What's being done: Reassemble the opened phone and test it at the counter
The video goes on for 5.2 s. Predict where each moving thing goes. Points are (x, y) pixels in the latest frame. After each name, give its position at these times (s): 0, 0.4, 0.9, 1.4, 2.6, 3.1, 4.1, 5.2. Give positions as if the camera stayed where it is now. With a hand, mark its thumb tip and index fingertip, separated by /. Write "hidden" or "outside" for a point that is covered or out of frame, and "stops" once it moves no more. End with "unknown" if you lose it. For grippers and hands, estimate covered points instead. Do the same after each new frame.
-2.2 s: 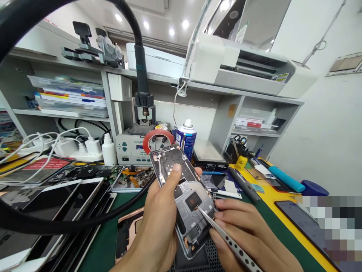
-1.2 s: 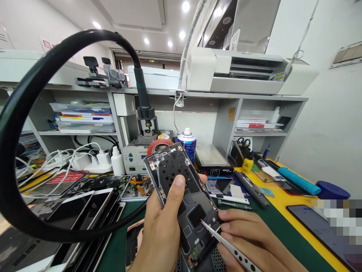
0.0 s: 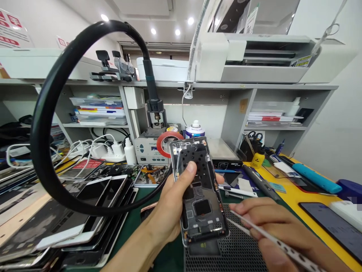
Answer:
opened phone body: (198, 189) (192, 185) (197, 182) (200, 186) (199, 186) (198, 187) (196, 187) (163, 164)
perforated metal tweezers: (269, 217) (283, 203) (231, 197) (230, 194) (224, 193) (220, 199) (214, 198) (236, 222)
left hand: (195, 160)/(214, 174) (183, 154)/(212, 173) (179, 157)/(215, 173) (179, 157)/(214, 170) (177, 159)/(215, 172) (178, 158)/(212, 172) (175, 158)/(212, 174) (141, 140)/(178, 145)

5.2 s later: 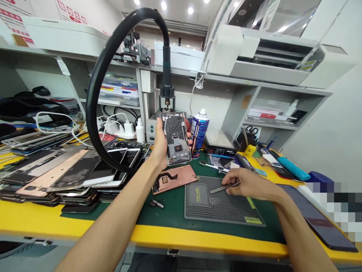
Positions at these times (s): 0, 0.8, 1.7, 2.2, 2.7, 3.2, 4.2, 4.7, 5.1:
opened phone body: (175, 139) (174, 137) (178, 141) (188, 153) (190, 151) (191, 151) (190, 151) (185, 148) (190, 151)
black phone screen with copper backing: (175, 179) (171, 177) (217, 182) (189, 152) (191, 150) (191, 150) (187, 150) (177, 148) (185, 151)
left hand: (160, 118)/(188, 126) (159, 116)/(186, 126) (167, 119)/(192, 132) (183, 128)/(208, 144) (182, 127)/(207, 143) (180, 127)/(208, 143) (175, 129)/(206, 146) (166, 124)/(199, 146) (175, 128)/(202, 139)
right hand: (227, 189)/(223, 186) (197, 181)/(195, 184) (234, 168)/(239, 165) (189, 125)/(186, 126) (189, 124)/(186, 123) (189, 125)/(186, 124) (206, 122)/(205, 121) unknown

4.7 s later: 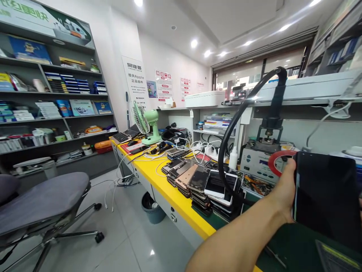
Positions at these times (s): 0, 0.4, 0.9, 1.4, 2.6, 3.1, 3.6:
opened phone body: (326, 198) (333, 205) (335, 207) (340, 216) (358, 234) (161, 190) (146, 157)
black phone screen with copper backing: (328, 198) (334, 205) (337, 208) (340, 216) (358, 234) (161, 190) (146, 157)
left hand: (285, 160)/outside (296, 166)/outside (310, 169)/outside (320, 176)/outside (360, 254)/(353, 235) (153, 183)/(157, 196) (134, 151)/(133, 150)

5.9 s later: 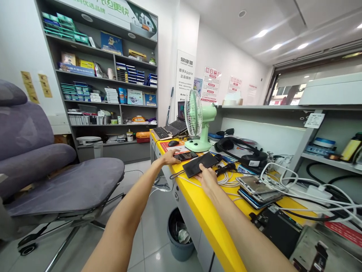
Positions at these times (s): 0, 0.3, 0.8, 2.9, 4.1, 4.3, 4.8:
black smartphone with white cable: (186, 156) (185, 157) (184, 156) (178, 150) stops
left hand: (180, 157)/(179, 154) (179, 158)/(179, 155) (180, 158)/(179, 154) (178, 149)/(180, 150) stops

